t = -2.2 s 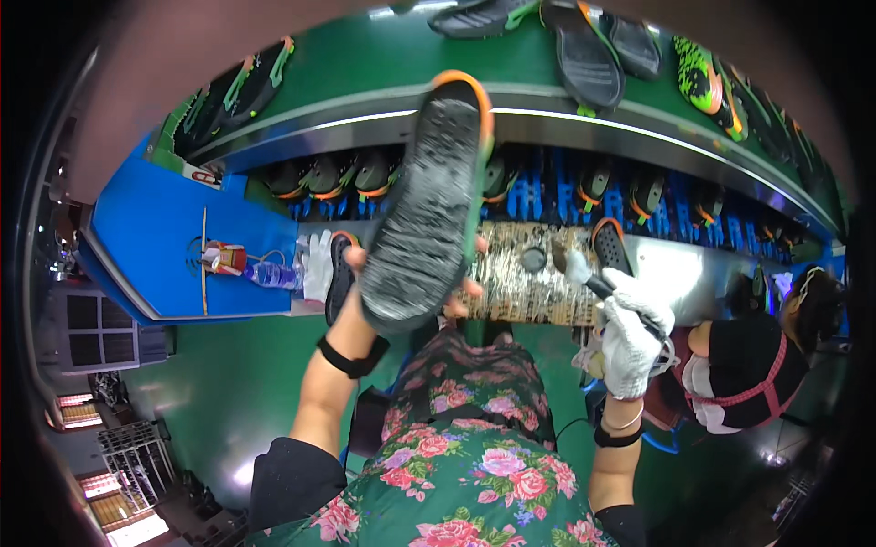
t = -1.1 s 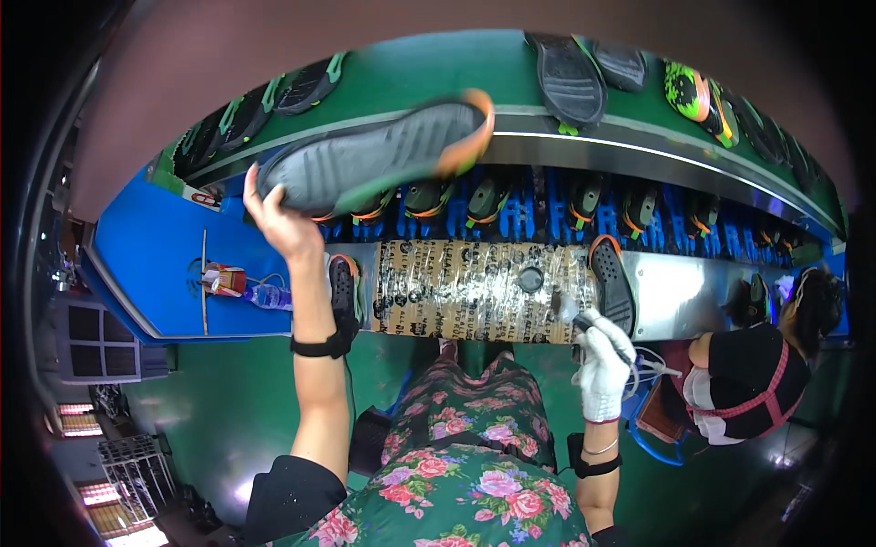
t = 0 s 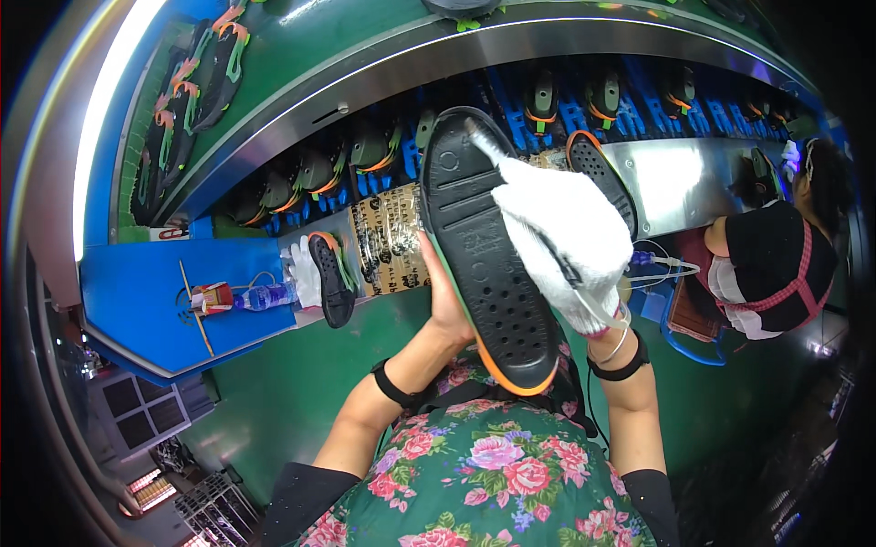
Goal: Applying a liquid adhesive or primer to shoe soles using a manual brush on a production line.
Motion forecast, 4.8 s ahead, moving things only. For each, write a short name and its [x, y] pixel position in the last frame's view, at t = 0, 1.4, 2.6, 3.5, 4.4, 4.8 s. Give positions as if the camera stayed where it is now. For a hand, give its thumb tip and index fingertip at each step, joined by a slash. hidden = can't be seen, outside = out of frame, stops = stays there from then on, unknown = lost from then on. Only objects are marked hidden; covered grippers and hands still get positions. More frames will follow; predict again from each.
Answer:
glue brush with feed tube: [512, 172] [488, 240] [482, 288] [490, 292] [479, 287] [511, 287]
black sole with orange heel rim: [486, 253] [464, 227] [451, 199] [453, 195] [449, 187] [460, 189]
left hand: [410, 234]/[494, 211] [400, 217]/[482, 199] [352, 199]/[473, 186] [339, 193]/[458, 171] [344, 198]/[448, 154] [345, 193]/[458, 162]
right hand: [520, 219]/[508, 196] [498, 285]/[481, 267] [497, 317]/[485, 302] [505, 322]/[494, 307] [489, 337]/[469, 320] [521, 315]/[521, 306]

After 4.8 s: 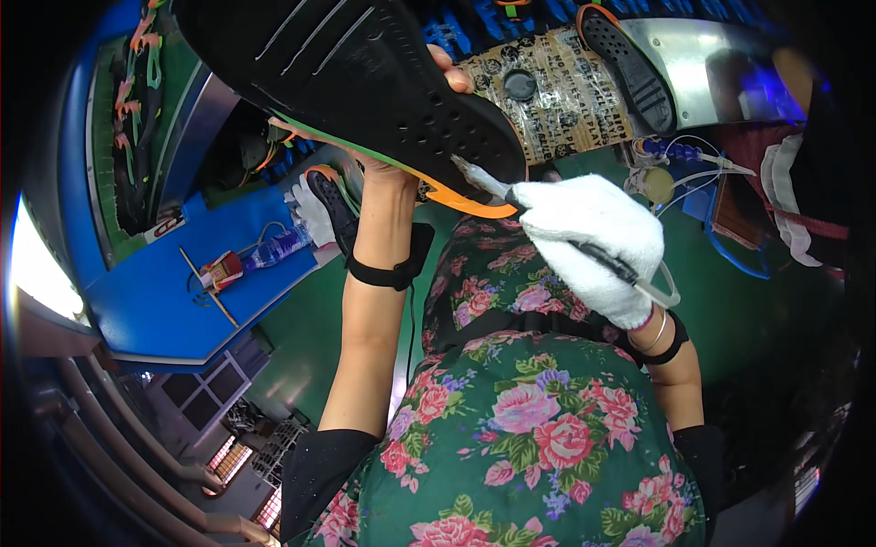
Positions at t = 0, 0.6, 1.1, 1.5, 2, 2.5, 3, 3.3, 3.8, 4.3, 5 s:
glue brush with feed tube: [520, 201] [497, 260] [502, 247] [488, 231] [493, 228] [541, 149] [533, 178] [523, 129] [486, 107] [458, 120] [447, 185]
black sole with orange heel rim: [376, 85] [396, 96] [465, 115] [523, 103] [530, 139] [505, 140] [496, 125] [486, 120] [504, 132] [475, 95] [395, 67]
left hand: [287, 131]/[419, 52] [305, 96]/[451, 59] [341, 69]/[516, 40] [386, 53]/[527, 64] [487, 68]/[538, 107] [478, 131]/[522, 126] [393, 148]/[493, 120] [399, 153]/[519, 101] [448, 159]/[519, 134] [414, 131]/[508, 101] [353, 109]/[489, 40]
right hand: [539, 236]/[536, 226] [528, 279]/[514, 263] [524, 300]/[505, 291] [521, 282]/[496, 273] [526, 272]/[497, 272] [563, 176]/[548, 159] [561, 226]/[546, 206] [555, 199]/[535, 183] [533, 171]/[512, 153] [513, 210]/[471, 183] [474, 251]/[445, 229]

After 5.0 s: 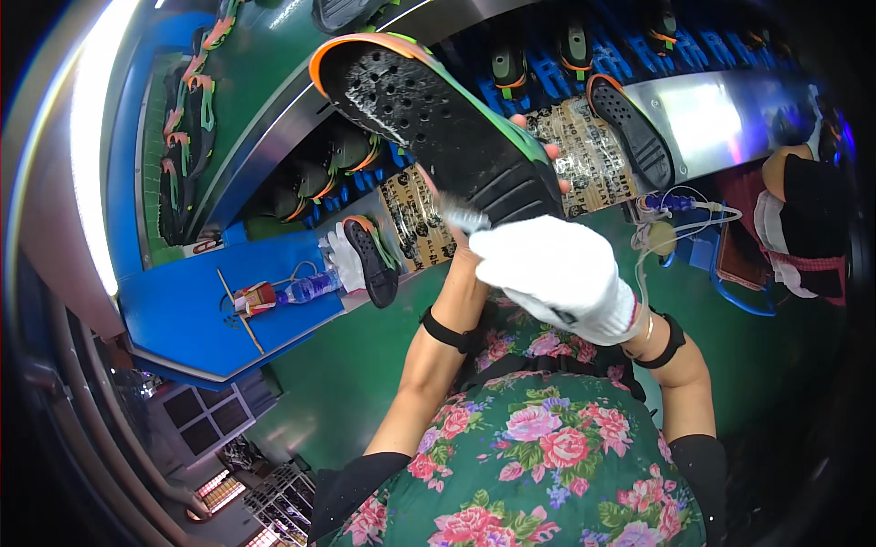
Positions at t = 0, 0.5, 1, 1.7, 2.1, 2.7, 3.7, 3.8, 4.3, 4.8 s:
glue brush with feed tube: [485, 228] [508, 211] [495, 286] [484, 288] [516, 207] [527, 194] [603, 220] [613, 213] [662, 258] [669, 248]
black sole with orange heel rim: [445, 134] [438, 134] [466, 140] [528, 136] [517, 171] [247, 185] hidden hidden hidden hidden
black sole with orange heel rim: [345, 11] [345, 11] [345, 11] [345, 11] [345, 11] [345, 11] outside outside outside outside
left hand: [408, 164]/[518, 117] [393, 152]/[495, 104] [377, 154]/[511, 110] [444, 124]/[503, 121] [467, 174]/[520, 168] [201, 233]/[256, 141] [350, 4]/outside outside [637, 181]/[650, 167] [638, 192]/[647, 186]
right hand: [502, 283]/[482, 261] [530, 267]/[511, 251] [527, 308]/[506, 295] [522, 310]/[500, 308] [538, 219]/[532, 208] [551, 216]/[545, 195] [604, 226]/[601, 210] [618, 220]/[615, 204] [672, 271]/[678, 256] [680, 262]/[686, 243]

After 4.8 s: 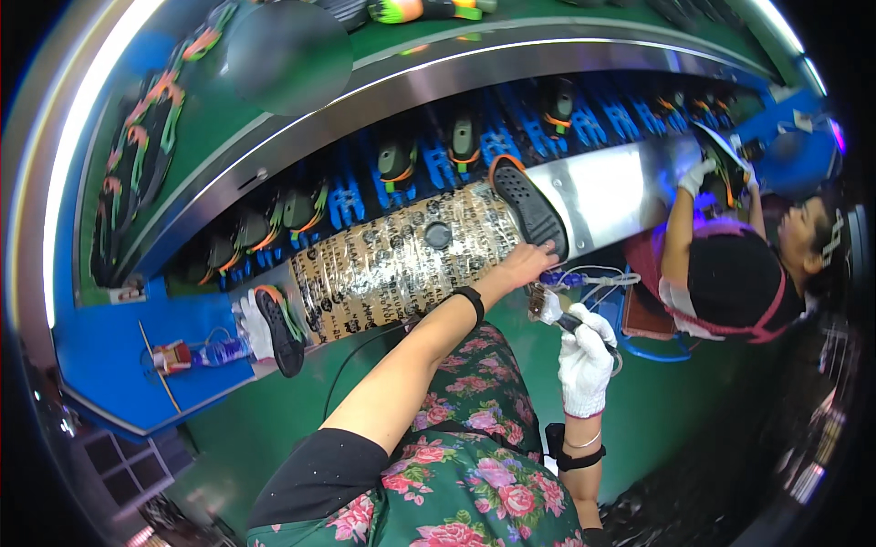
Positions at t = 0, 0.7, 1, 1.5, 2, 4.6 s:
glue brush with feed tube: [565, 321] [510, 313] [410, 332] [428, 315] [414, 244] [391, 320]
black sole with orange heel rim: [530, 208] [356, 292] [394, 350] [412, 312] [434, 296] [338, 257]
left hand: [541, 267]/[550, 260] [255, 284]/[255, 245] [337, 265]/[367, 261] [344, 287]/[424, 278] [363, 295]/[446, 263] [284, 273]/[382, 260]
right hand: [577, 333]/[583, 315] [524, 329]/[534, 301] [433, 349]/[425, 332] [444, 329]/[441, 310] [430, 298]/[397, 277] [412, 361]/[389, 348]

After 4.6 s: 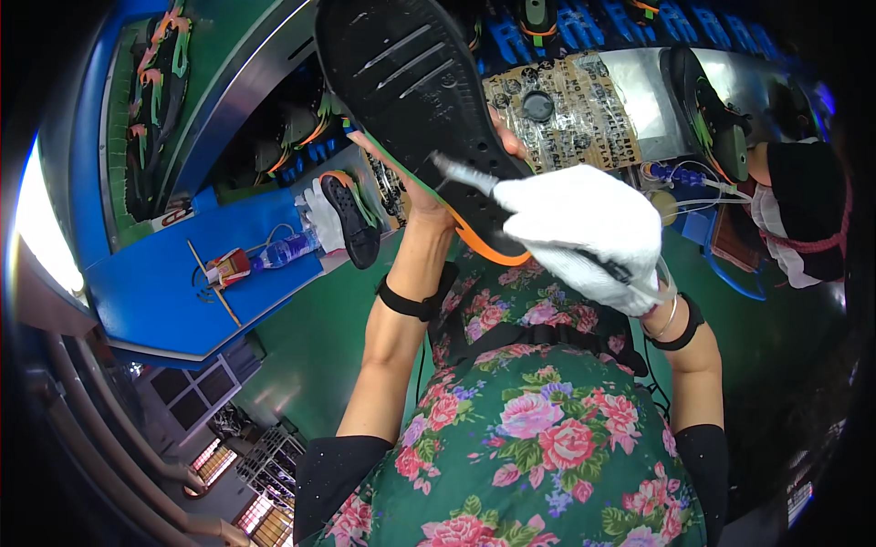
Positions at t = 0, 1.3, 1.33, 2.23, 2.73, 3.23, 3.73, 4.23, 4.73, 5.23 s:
glue brush with feed tube: [504, 191] [507, 221] [510, 215] [519, 212] [503, 258] [549, 160] [526, 185] [516, 92] [488, 168] [487, 144]
black sole with orange heel rim: [424, 116] [366, 107] [366, 106] [452, 104] [535, 125] [513, 153] [488, 154] [517, 153] [483, 140] [438, 95]
left hand: [353, 139]/[486, 118] [347, 125]/[433, 94] [348, 124]/[433, 94] [332, 102]/[481, 67] [441, 74]/[533, 95] [487, 146]/[522, 142] [409, 181]/[490, 150] [463, 167]/[534, 144] [433, 159]/[506, 133] [402, 124]/[504, 72]
right hand: [528, 247]/[502, 229] [535, 257]/[521, 238] [538, 254]/[524, 235] [538, 254]/[527, 245] [533, 283]/[512, 278] [570, 189]/[561, 174] [547, 227]/[534, 205] [540, 185]/[508, 150] [527, 202]/[504, 183] [510, 212]/[485, 194]

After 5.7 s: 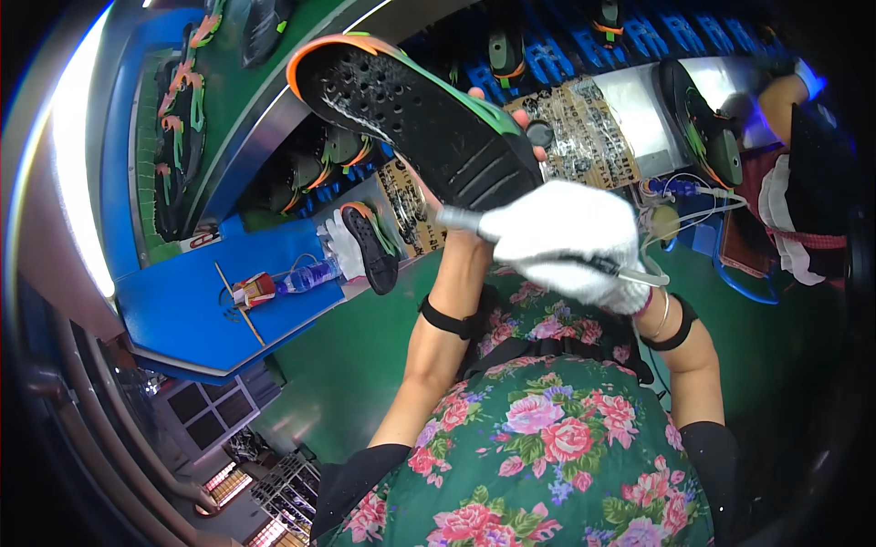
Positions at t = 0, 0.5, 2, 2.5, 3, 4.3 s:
glue brush with feed tube: [493, 226] [495, 248] [515, 126] [544, 162] [549, 188] [571, 170]
black sole with orange heel rim: [424, 126] [436, 125] [494, 183] [232, 186] hidden hidden
black sole with orange heel rim: [267, 27] [267, 27] [267, 27] [248, 57] [233, 84] [397, 211]
left hand: [394, 148]/[476, 92] [378, 156]/[467, 92] [449, 188]/[515, 172] [188, 231]/[232, 133] [261, 65]/[245, 74] [309, 6]/[291, 3]
right hand: [517, 262]/[497, 243] [520, 284]/[496, 273] [532, 161]/[518, 153] [565, 176]/[560, 156] [559, 193]/[553, 175] [591, 174]/[586, 157]

